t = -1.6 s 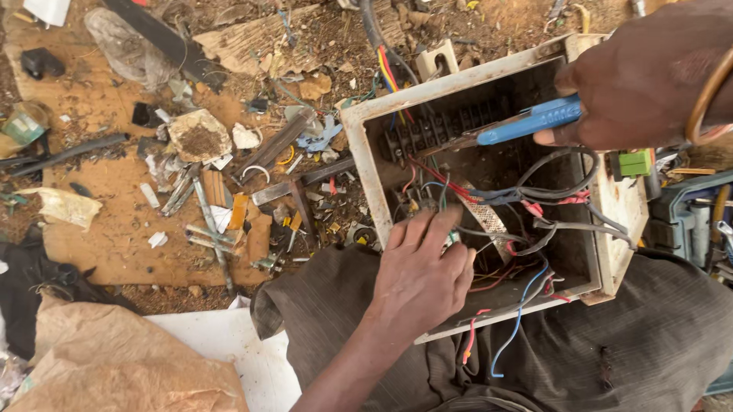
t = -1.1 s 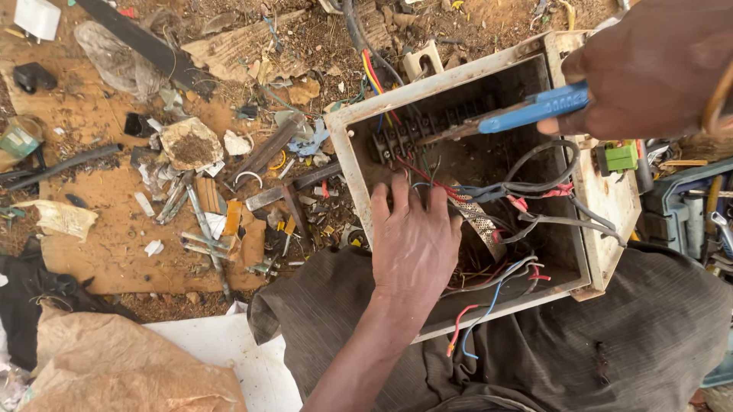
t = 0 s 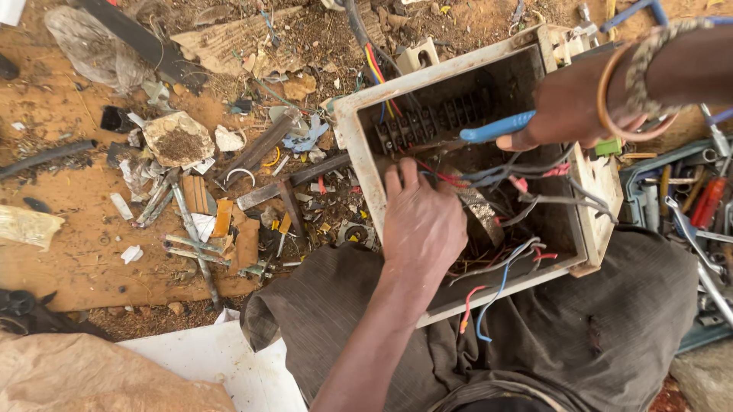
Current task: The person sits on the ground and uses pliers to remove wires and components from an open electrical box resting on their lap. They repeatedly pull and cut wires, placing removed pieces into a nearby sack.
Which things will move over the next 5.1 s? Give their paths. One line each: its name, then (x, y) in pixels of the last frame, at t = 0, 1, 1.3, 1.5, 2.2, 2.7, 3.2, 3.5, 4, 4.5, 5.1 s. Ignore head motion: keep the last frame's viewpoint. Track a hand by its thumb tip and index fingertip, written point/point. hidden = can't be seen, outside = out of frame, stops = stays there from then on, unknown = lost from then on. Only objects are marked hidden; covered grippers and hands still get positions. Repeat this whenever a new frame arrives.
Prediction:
blue-handled cutting pliers: (481, 133) (494, 131) (497, 121) (495, 127) (489, 136) (494, 134) (495, 124) (497, 120) (487, 109) (497, 135) (495, 135)
left hand: (450, 209)/(432, 201) (450, 208)/(444, 204) (450, 208)/(444, 204) (454, 210)/(444, 215) (448, 210)/(441, 202) (451, 206)/(435, 196) (449, 208)/(436, 202) (449, 208)/(439, 197) (449, 205)/(441, 180) (448, 206)/(437, 196) (462, 239)/(440, 201)
right hand: (521, 146)/(579, 143) (535, 137)/(589, 132) (594, 131)/(606, 117) (549, 136)/(585, 117) (552, 157)/(565, 147) (576, 134)/(573, 127) (591, 123)/(587, 97) (568, 103)/(586, 90) (550, 89)/(571, 80) (535, 120)/(584, 118) (532, 120)/(574, 128)

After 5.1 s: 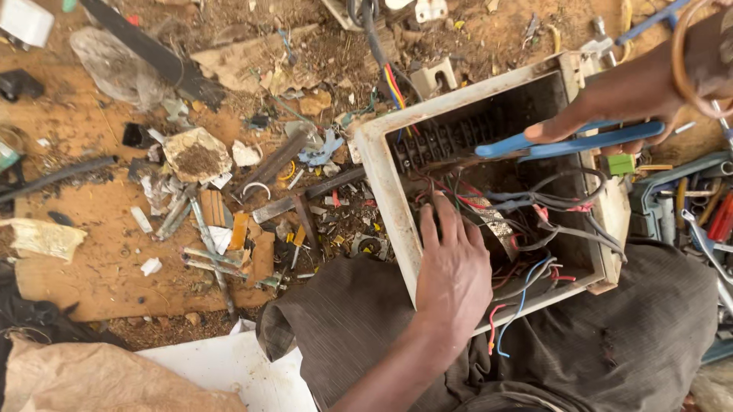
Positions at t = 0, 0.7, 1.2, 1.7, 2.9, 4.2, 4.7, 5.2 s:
blue-handled cutting pliers: (510, 150) (514, 167) (522, 154) (564, 168) (506, 134) (489, 155) (500, 161) (498, 161)
bundle of grey, red and blue wires: (542, 223) (536, 228) (530, 227) (528, 236) (538, 220) (536, 223) (542, 229) (541, 233)
right hand: (547, 137)/(589, 144) (533, 174)/(610, 169) (547, 181)/(616, 167) (599, 187)/(636, 190) (544, 154)/(529, 131) (516, 162)/(580, 158) (554, 168)/(569, 144) (546, 172)/(571, 164)

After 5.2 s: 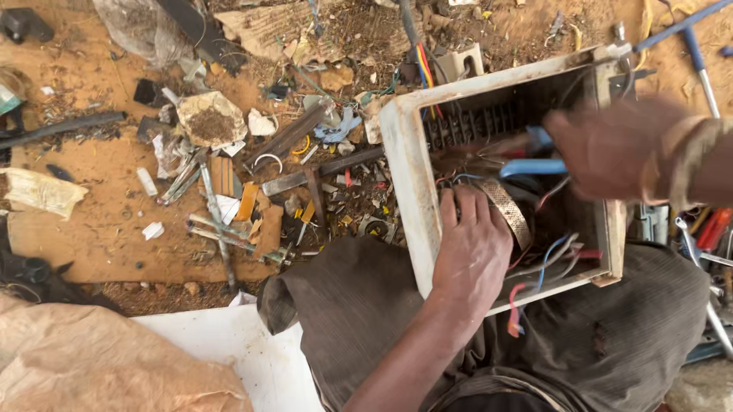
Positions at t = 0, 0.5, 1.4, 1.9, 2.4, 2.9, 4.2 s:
blue-handled cutting pliers: (518, 151) (510, 139) (495, 127) (506, 141) (509, 140) (545, 146) (530, 132)
bundle of grey, red and blue wires: (555, 223) (566, 216) (567, 197) (566, 194) (564, 203) (566, 206) (566, 218)
left hand: (485, 251)/(474, 211) (489, 238)/(476, 204) (485, 243)/(476, 204) (486, 247)/(479, 204) (488, 245)/(478, 204) (489, 248)/(475, 208) (520, 242)/(493, 274)
right hand: (564, 165)/(590, 159) (570, 142)/(579, 114) (544, 107)/(562, 98) (546, 138)/(583, 128) (540, 150)/(584, 151) (610, 163)/(620, 128) (561, 139)/(578, 118)

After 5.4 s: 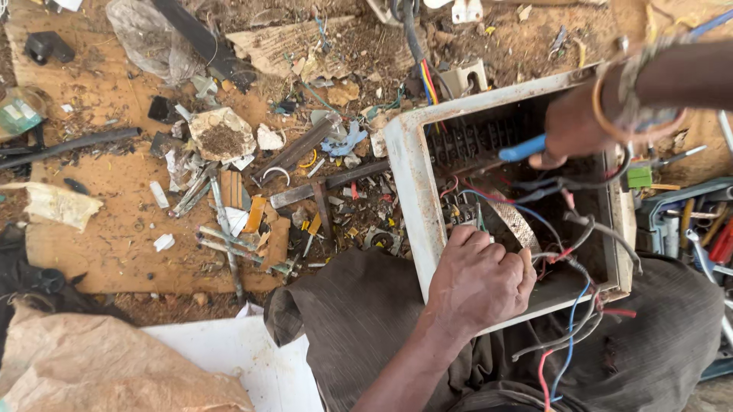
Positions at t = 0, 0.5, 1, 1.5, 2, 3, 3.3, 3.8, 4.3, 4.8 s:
blue-handled cutting pliers: (512, 154) (534, 175) (601, 184) (698, 303) (655, 296) (648, 318) (607, 327) (571, 273) (551, 229) (533, 226)
bundle of grey, red and blue wires: (576, 235) (564, 251) (571, 261) (564, 242) (496, 171) (599, 174) (543, 186) (560, 154) (555, 159) (589, 171)
left hand: (528, 253)/(502, 283) (531, 265)/(508, 283) (532, 271)/(515, 276) (524, 261)/(561, 172) (510, 160)/(478, 128) (601, 102)/(586, 90) (542, 106)/(522, 126) (540, 111)/(531, 108) (554, 131)/(504, 115) (604, 113)/(544, 136)
right hand: (554, 166)/(587, 149) (559, 196)/(595, 191) (627, 215)/(643, 200) (659, 355)/(647, 297) (636, 345)/(613, 289) (625, 361)/(639, 311) (621, 372)/(660, 315) (601, 313)/(633, 257) (586, 272)/(615, 223) (591, 256)/(597, 205)

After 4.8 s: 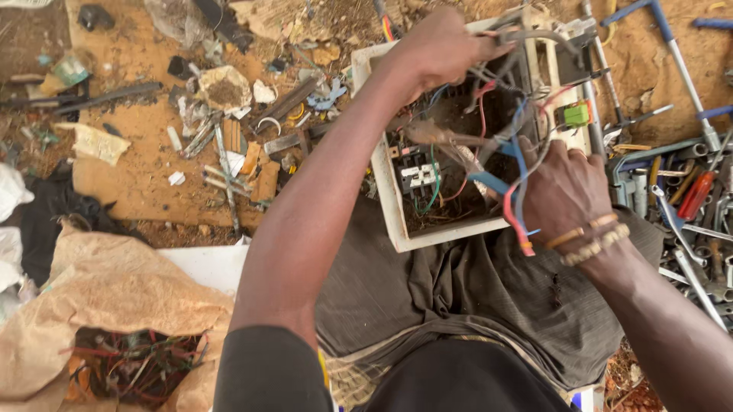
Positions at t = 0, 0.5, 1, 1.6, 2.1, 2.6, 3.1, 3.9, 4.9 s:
blue-handled cutting pliers: (472, 154) (477, 154) (466, 152) (467, 163) (468, 165) (472, 169) (457, 158) (535, 237) (504, 187)
bundle of grey, red and blue wires: (510, 97) (517, 91) (537, 97) (534, 71) (539, 71) (524, 51) (549, 73) (526, 142) (478, 361)
left hand: (513, 42)/(474, 70) (515, 53)/(470, 73) (532, 53)/(495, 68) (515, 19)/(501, 35) (485, 12)/(472, 41) (460, 9)/(451, 35) (495, 13)/(476, 45) (458, 66)/(456, 65) (480, 340)/(468, 343)
right hand: (518, 177)/(525, 133) (511, 190)/(525, 139) (493, 188)/(507, 143) (507, 187)/(500, 156) (524, 203)/(488, 155) (524, 205)/(492, 155) (501, 186)/(488, 137) (570, 286)/(582, 223) (544, 202)/(541, 163)

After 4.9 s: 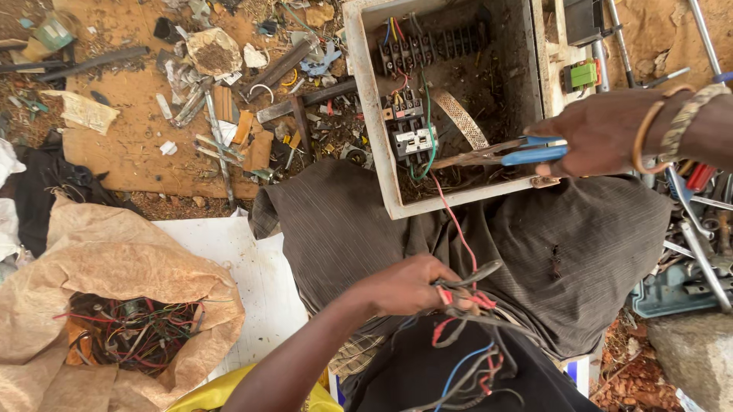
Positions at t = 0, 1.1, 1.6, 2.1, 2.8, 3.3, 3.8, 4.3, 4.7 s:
blue-handled cutting pliers: (504, 154) (561, 136) (584, 142) (607, 149) (663, 199) (624, 183) (538, 175) (518, 170) (509, 162)
bundle of grey, red and blue wires: (470, 326) (262, 280) outside (131, 314) (122, 329) stops
green wire: (432, 135) (432, 135) (432, 135) (432, 135) (432, 135) (433, 123) (430, 204) (481, 202) (491, 237)
left hand: (473, 307)/(461, 312) (227, 254)/(232, 242) outside (136, 282)/(119, 299) (427, 181)/(412, 170) (430, 163)/(423, 161) (424, 208)/(422, 200) (473, 212)/(471, 199) (509, 250)/(506, 228)
right hand: (545, 168)/(544, 129) (581, 182)/(595, 164) unknown

